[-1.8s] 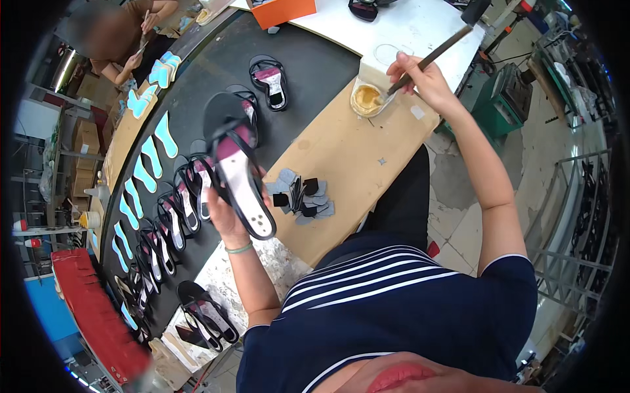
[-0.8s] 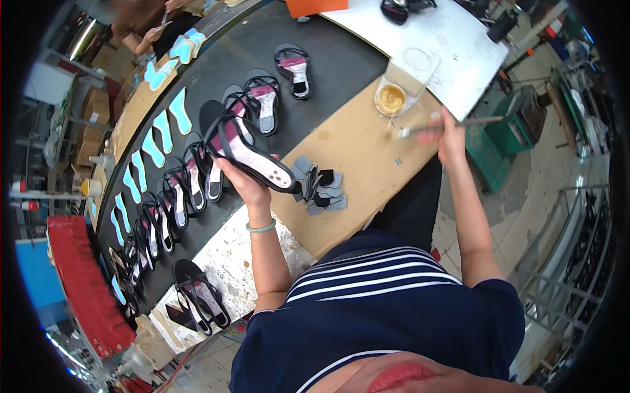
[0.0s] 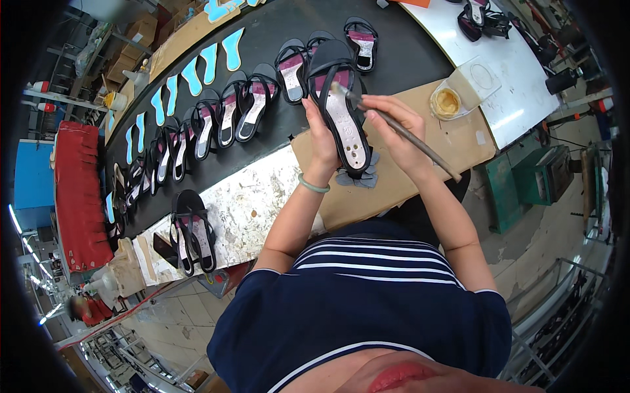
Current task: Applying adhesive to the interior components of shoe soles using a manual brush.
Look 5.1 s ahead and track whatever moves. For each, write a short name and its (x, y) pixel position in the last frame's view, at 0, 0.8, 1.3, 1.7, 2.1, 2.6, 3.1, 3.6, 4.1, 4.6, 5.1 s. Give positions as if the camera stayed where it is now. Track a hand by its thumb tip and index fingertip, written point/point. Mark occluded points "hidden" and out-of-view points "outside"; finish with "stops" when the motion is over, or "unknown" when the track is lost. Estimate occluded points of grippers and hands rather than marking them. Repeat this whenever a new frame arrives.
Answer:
long-handled glue brush: (394, 126) (384, 123) (388, 113) (390, 113) (389, 110) (388, 103) (406, 105) (389, 112) (377, 118) (350, 123) (334, 137)
black strappy sandal: (339, 111) (334, 105) (333, 104) (332, 104) (334, 105) (337, 106) (338, 106) (333, 103) (329, 101) (315, 100) (300, 95)
left hand: (300, 100)/(339, 93) (289, 99)/(336, 83) (296, 98)/(343, 93) (295, 98)/(343, 93) (294, 97)/(348, 92) (295, 98)/(345, 91) (297, 99)/(335, 92) (292, 95)/(329, 81) (290, 97)/(323, 76) (287, 107)/(311, 88) (293, 115)/(301, 100)
right hand: (371, 114)/(367, 103) (368, 103)/(367, 91) (370, 100)/(368, 90) (369, 99)/(365, 90) (368, 100)/(361, 89) (370, 95)/(363, 85) (384, 101)/(374, 95) (373, 98)/(370, 91) (360, 99)/(362, 89) (336, 103)/(341, 92) (320, 114)/(327, 103)

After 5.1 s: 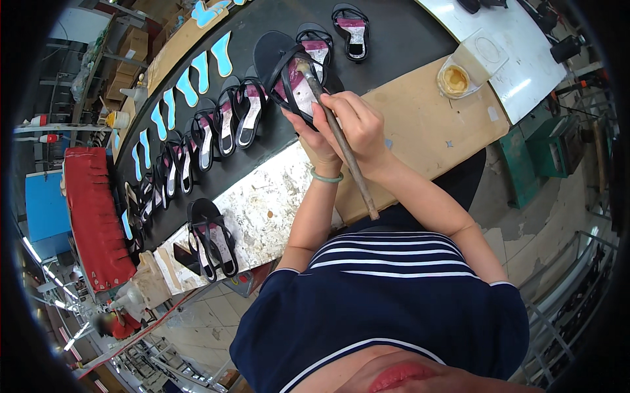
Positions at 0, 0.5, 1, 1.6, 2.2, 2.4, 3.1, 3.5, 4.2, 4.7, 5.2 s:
long-handled glue brush: (338, 133) (334, 148) (346, 167) (368, 183) (390, 189) (406, 185) (498, 82) (506, 98) (433, 103) (408, 106) (407, 91)
black strappy sandal: (298, 90) (295, 90) (297, 92) (298, 99) (291, 99) (294, 97) (323, 98) (315, 99) (345, 99) (348, 105) (346, 106)
left hand: (294, 112)/(300, 95) (289, 117)/(291, 97) (295, 128)/(277, 107) (277, 126)/(271, 100) (270, 131)/(277, 100) (272, 125)/(275, 97) (294, 94)/(326, 89) (281, 98)/(301, 83) (303, 92)/(337, 80) (304, 96)/(335, 78) (298, 98)/(337, 79)
right hand: (320, 110)/(326, 98) (320, 119)/(326, 114) (326, 135)/(333, 130) (344, 152)/(349, 149) (370, 167)/(375, 162) (386, 167)/(389, 163) (482, 78)/(477, 75) (492, 91)/(483, 89) (414, 98)/(403, 93) (384, 94)/(378, 90) (386, 83)/(377, 82)

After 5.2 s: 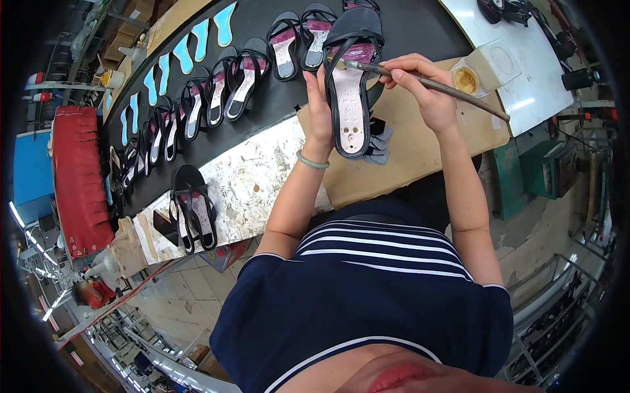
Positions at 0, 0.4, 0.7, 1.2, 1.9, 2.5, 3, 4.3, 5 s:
long-handled glue brush: (417, 82) (424, 81) (423, 92) (414, 125) (425, 143) (427, 77) (403, 78) (470, 74) (393, 78)
black strappy sandal: (350, 86) (349, 87) (346, 85) (333, 77) (330, 73) (358, 82) (389, 116) (364, 104) (266, 34)
left hand: (302, 72)/(345, 59) (302, 72)/(341, 58) (297, 71)/(332, 54) (283, 69)/(319, 48) (282, 60)/(321, 45) (320, 40)/(371, 50) (377, 53)/(402, 72) (335, 59)/(375, 82) (221, 65)/(233, 19)
right hand: (397, 70)/(388, 67) (396, 70)/(387, 69) (395, 81)/(386, 83) (391, 114)/(385, 110) (400, 136)/(395, 131) (404, 100)/(398, 99) (396, 106)/(380, 107) (489, 74)/(469, 69) (330, 106)/(342, 50)

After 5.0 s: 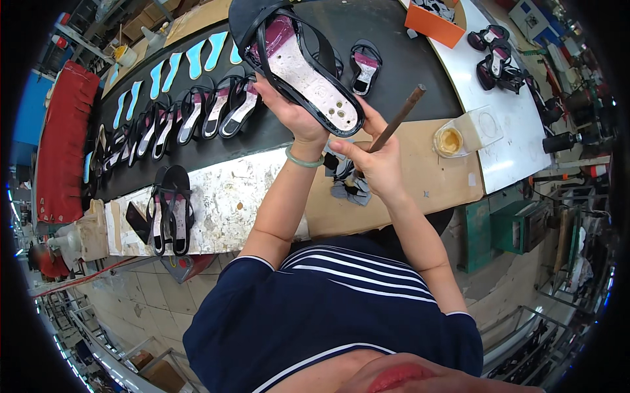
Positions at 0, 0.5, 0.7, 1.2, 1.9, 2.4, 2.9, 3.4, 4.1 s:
long-handled glue brush: (390, 131) (402, 137) (403, 138) (409, 138) (412, 146) (367, 122) (373, 104) (396, 116) (379, 171)
black strappy sandal: (297, 69) (312, 78) (316, 83) (332, 99) (319, 99) (286, 105) (285, 110) (312, 114) (342, 115)
small black and grey heel pad: hidden hidden hidden hidden (352, 147) (352, 147) (347, 126) (361, 127) (342, 138)
left hand: (253, 84)/(273, 46) (261, 87)/(297, 54) (263, 88)/(307, 59) (284, 89)/(329, 77) (280, 92)/(311, 76) (249, 102)/(280, 88) (248, 104)/(279, 90) (269, 99)/(326, 92) (301, 93)/(347, 91)
right hand: (334, 144)/(353, 98) (349, 153)/(358, 114) (354, 157)/(358, 120) (370, 157)/(365, 142) (410, 178)/(424, 169) (371, 145)/(375, 136) (356, 130)/(359, 125) (369, 130)/(373, 127) (359, 148)/(358, 137)

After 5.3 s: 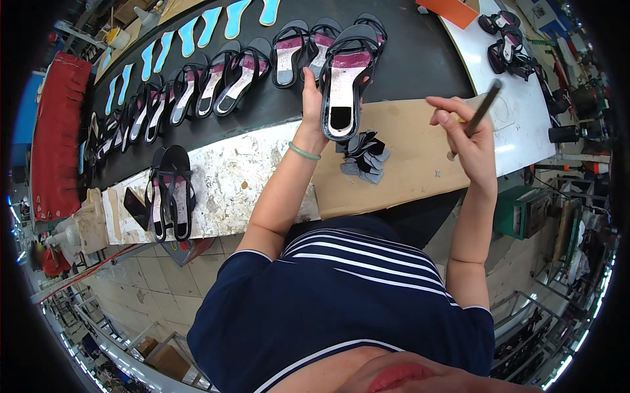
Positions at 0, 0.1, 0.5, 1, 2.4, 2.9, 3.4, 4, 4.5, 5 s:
long-handled glue brush: (474, 121) (491, 123) (516, 137) (437, 121) (407, 114) (419, 109) (449, 104) (524, 127) (491, 141) (515, 163)
black strappy sandal: (345, 84) (344, 83) (349, 85) (360, 84) (362, 88) (362, 89) (363, 90) (369, 86) (382, 86) (400, 53)
small black and grey heel pad: (340, 118) (337, 117) (342, 122) (362, 131) (363, 134) (361, 137) (361, 137) (366, 127) (374, 130) (389, 92)
left hand: (302, 66)/(359, 67) (301, 65)/(359, 67) (303, 65)/(362, 68) (314, 65)/(358, 57) (314, 67)/(356, 61) (315, 68)/(358, 61) (317, 69)/(359, 63) (327, 64)/(376, 68) (341, 63)/(388, 70) (381, 36)/(400, 45)
right hand: (441, 114)/(430, 103) (457, 106)/(445, 97) (516, 105)/(483, 90) (419, 105)/(417, 95) (383, 90)/(380, 82) (388, 88)/(384, 81) (419, 97)/(412, 91) (531, 145)/(530, 127) (487, 137)/(487, 125) (520, 166)/(519, 151)

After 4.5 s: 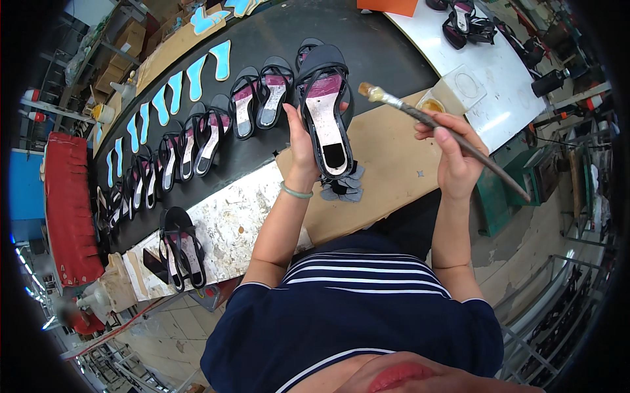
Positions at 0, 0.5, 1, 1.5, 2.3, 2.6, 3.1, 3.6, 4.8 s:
long-handled glue brush: (445, 132) (486, 142) (485, 143) (532, 138) (488, 26) (493, 47) (468, 49) (460, 4) (496, 110)
black strappy sandal: (326, 113) (351, 67) stops
small black and grey heel pad: (334, 155) (344, 113) (351, 81) stops
black strappy sandal: (462, 19) (462, 19) (462, 19) (462, 19) (462, 19) (458, 13) (422, 17) (402, 23) (315, 20)
black strappy sandal: (454, 36) (454, 36) (454, 36) (454, 36) (454, 36) (454, 39) (410, 41) (391, 41) (391, 41)
pair of black strappy sandals: (480, 30) (480, 30) (480, 30) (480, 30) (480, 30) (477, 28) (448, 40) (430, 56) (430, 56)
left hand: (284, 104)/(331, 94) (329, 56)/(350, 58) (304, 108)/(315, 113) (281, 148)/(281, 143) (453, 40)/(433, 28) (465, 28)/(436, 13) (407, 38)/(410, 28) (392, 49)/(377, 28) (304, 15)/(318, 9)
right hand: (440, 130)/(435, 117) (492, 143)/(487, 128) (494, 141)/(485, 131) (540, 116)/(526, 131) (477, 23)/(486, 35) (476, 28)/(478, 35) (450, 50)/(462, 64) (460, 13)/(468, 20) (471, 102)/(468, 100)

